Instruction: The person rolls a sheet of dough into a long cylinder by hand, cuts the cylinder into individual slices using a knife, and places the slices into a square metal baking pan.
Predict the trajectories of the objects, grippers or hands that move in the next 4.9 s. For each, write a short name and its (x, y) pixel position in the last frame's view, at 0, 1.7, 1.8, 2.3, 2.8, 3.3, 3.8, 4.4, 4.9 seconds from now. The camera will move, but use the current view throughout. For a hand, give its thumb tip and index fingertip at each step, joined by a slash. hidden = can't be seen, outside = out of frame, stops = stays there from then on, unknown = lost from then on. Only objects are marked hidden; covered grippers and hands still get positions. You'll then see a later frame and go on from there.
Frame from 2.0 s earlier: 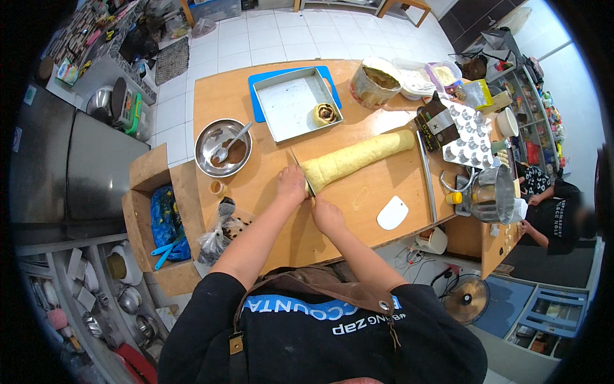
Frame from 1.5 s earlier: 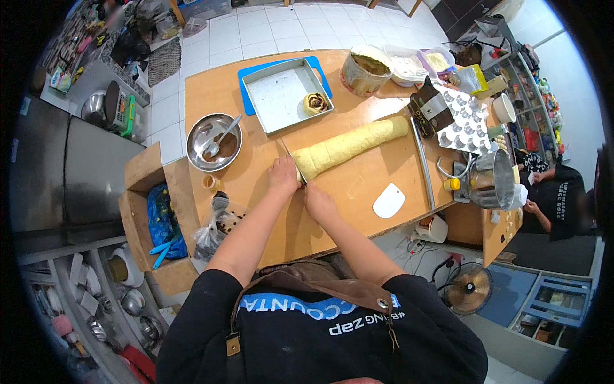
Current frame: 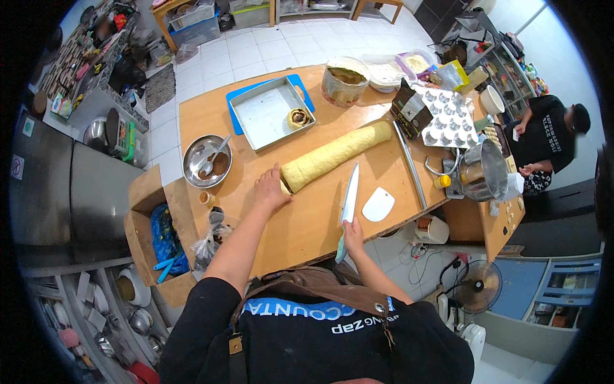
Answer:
spiral dough slice: (283, 187) (270, 196) (268, 198) (269, 196) (271, 196) (260, 195) (267, 181) (283, 95) (281, 98)
left hand: (292, 200)/(275, 165) (263, 187)/(265, 176) (260, 187)/(255, 177) (264, 193)/(259, 185) (279, 207)/(260, 182) (256, 203)/(226, 179) (279, 235)/(268, 216) (282, 238)/(276, 221) (283, 240)/(278, 224)
right hand: (344, 219)/(343, 221) (275, 211)/(282, 186) (271, 212)/(276, 184) (274, 193)/(273, 182) (279, 200)/(277, 175) (271, 205)/(255, 197) (275, 194)/(264, 176) (292, 107)/(279, 94) (290, 110)/(275, 97)

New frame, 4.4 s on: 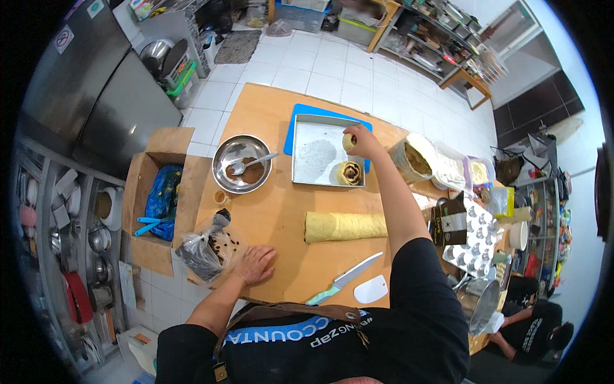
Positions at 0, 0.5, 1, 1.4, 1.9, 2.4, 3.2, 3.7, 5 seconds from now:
right hand: (350, 155)/(346, 134) (346, 154)/(339, 133) (350, 141)/(351, 121) (347, 147)/(344, 127) (360, 160)/(364, 160) (353, 163)/(362, 143) (354, 161)/(366, 137) (355, 161)/(360, 152) (360, 149)/(358, 143)

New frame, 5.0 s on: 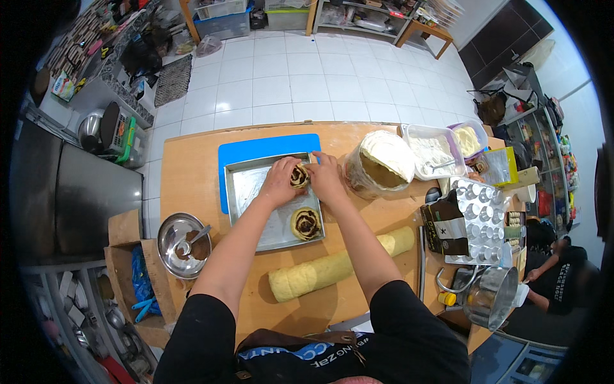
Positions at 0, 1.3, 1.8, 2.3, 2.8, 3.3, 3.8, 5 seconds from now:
left hand: (305, 194)/(297, 160) (298, 188)/(292, 163) (303, 198)/(304, 171) (303, 191)/(292, 157) (311, 188)/(303, 156) (309, 187)/(311, 165) (310, 191)/(305, 159) (312, 200)/(306, 169)
right hand: (312, 170)/(308, 163) (314, 180)/(315, 164) (313, 180)/(316, 163) (314, 181)/(316, 164) (316, 181)/(318, 164) (314, 181)/(316, 164) (314, 180)/(316, 163) (315, 163)/(315, 150)

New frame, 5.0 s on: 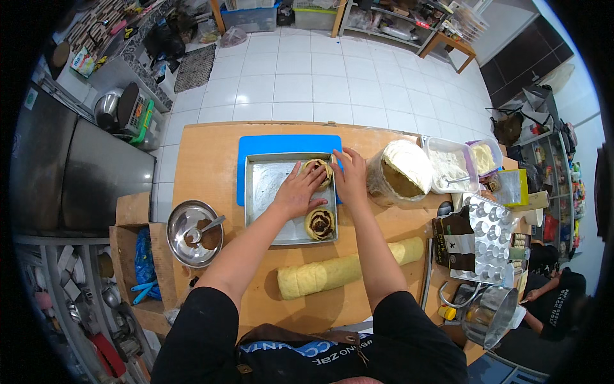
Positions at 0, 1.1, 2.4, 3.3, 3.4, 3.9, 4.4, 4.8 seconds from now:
left hand: (326, 202)/(323, 170) (318, 191)/(309, 158) (322, 194)/(322, 158) (320, 224)/(308, 186) (313, 202)/(293, 166) (320, 194)/(314, 158) (325, 195)/(327, 161) (322, 194)/(314, 159)
right hand: (333, 165)/(334, 152) (331, 197)/(335, 191) (330, 197)/(335, 192) (343, 208)/(349, 192) (340, 205)/(346, 191) (329, 200)/(330, 191) stops

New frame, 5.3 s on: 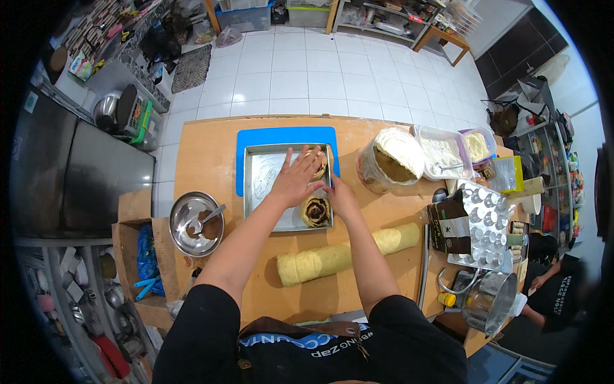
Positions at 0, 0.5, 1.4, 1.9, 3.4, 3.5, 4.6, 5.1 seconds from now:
knife with mint-green handle: (341, 317) (341, 317) (341, 307) (356, 312) (306, 286) (306, 286) (300, 268) (299, 266)
left hand: (322, 185)/(319, 155) (304, 284)/(300, 249) (279, 287)/(264, 244) (305, 279)/(303, 234) (301, 275)/(295, 244) (301, 275)/(294, 244) (297, 272)/(293, 245) (296, 268)/(291, 241)
right hand: (326, 189)/(330, 176) (333, 260)/(340, 236) (311, 308)/(314, 304) (329, 330)/(339, 324) (310, 303)/(317, 299) (309, 303)/(317, 299) (308, 291)/(312, 288) (304, 287)/(310, 284)

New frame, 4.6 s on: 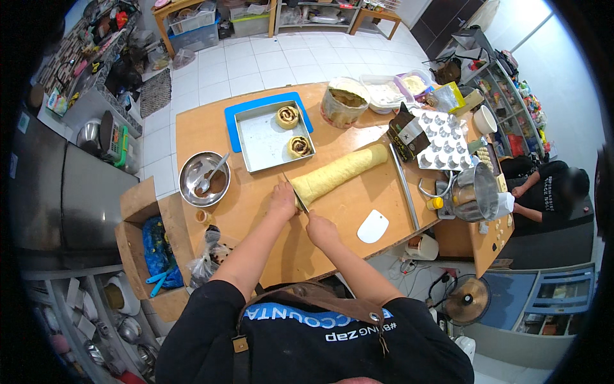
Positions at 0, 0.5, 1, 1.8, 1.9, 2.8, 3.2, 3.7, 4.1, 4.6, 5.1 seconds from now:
knife with mint-green handle: (299, 200) (297, 202) (299, 202) (344, 223) (322, 216) (318, 224) (355, 228) (353, 223) stops
spiral dough slice: hidden hidden hidden (288, 197) (286, 198) (288, 198) (287, 199) (284, 201) (281, 205) (279, 208) (277, 209)
left hand: (297, 212)/(288, 188) (295, 211)/(284, 187) (295, 208)/(285, 184) (297, 214)/(279, 178) (294, 214)/(278, 181) (296, 212)/(283, 185) (297, 215)/(278, 181) (285, 215)/(283, 190) (281, 220)/(282, 195) (281, 223)/(278, 191) (279, 218)/(268, 198)
right hand: (312, 223)/(314, 220) (307, 223)/(311, 220) (307, 220)/(311, 219) (342, 237)/(349, 234) (329, 237)/(334, 233) (330, 250)/(330, 245) (347, 233)/(356, 231) (356, 228)/(370, 220) (279, 223)/(285, 210) (279, 221)/(290, 203) (281, 222)/(289, 200)

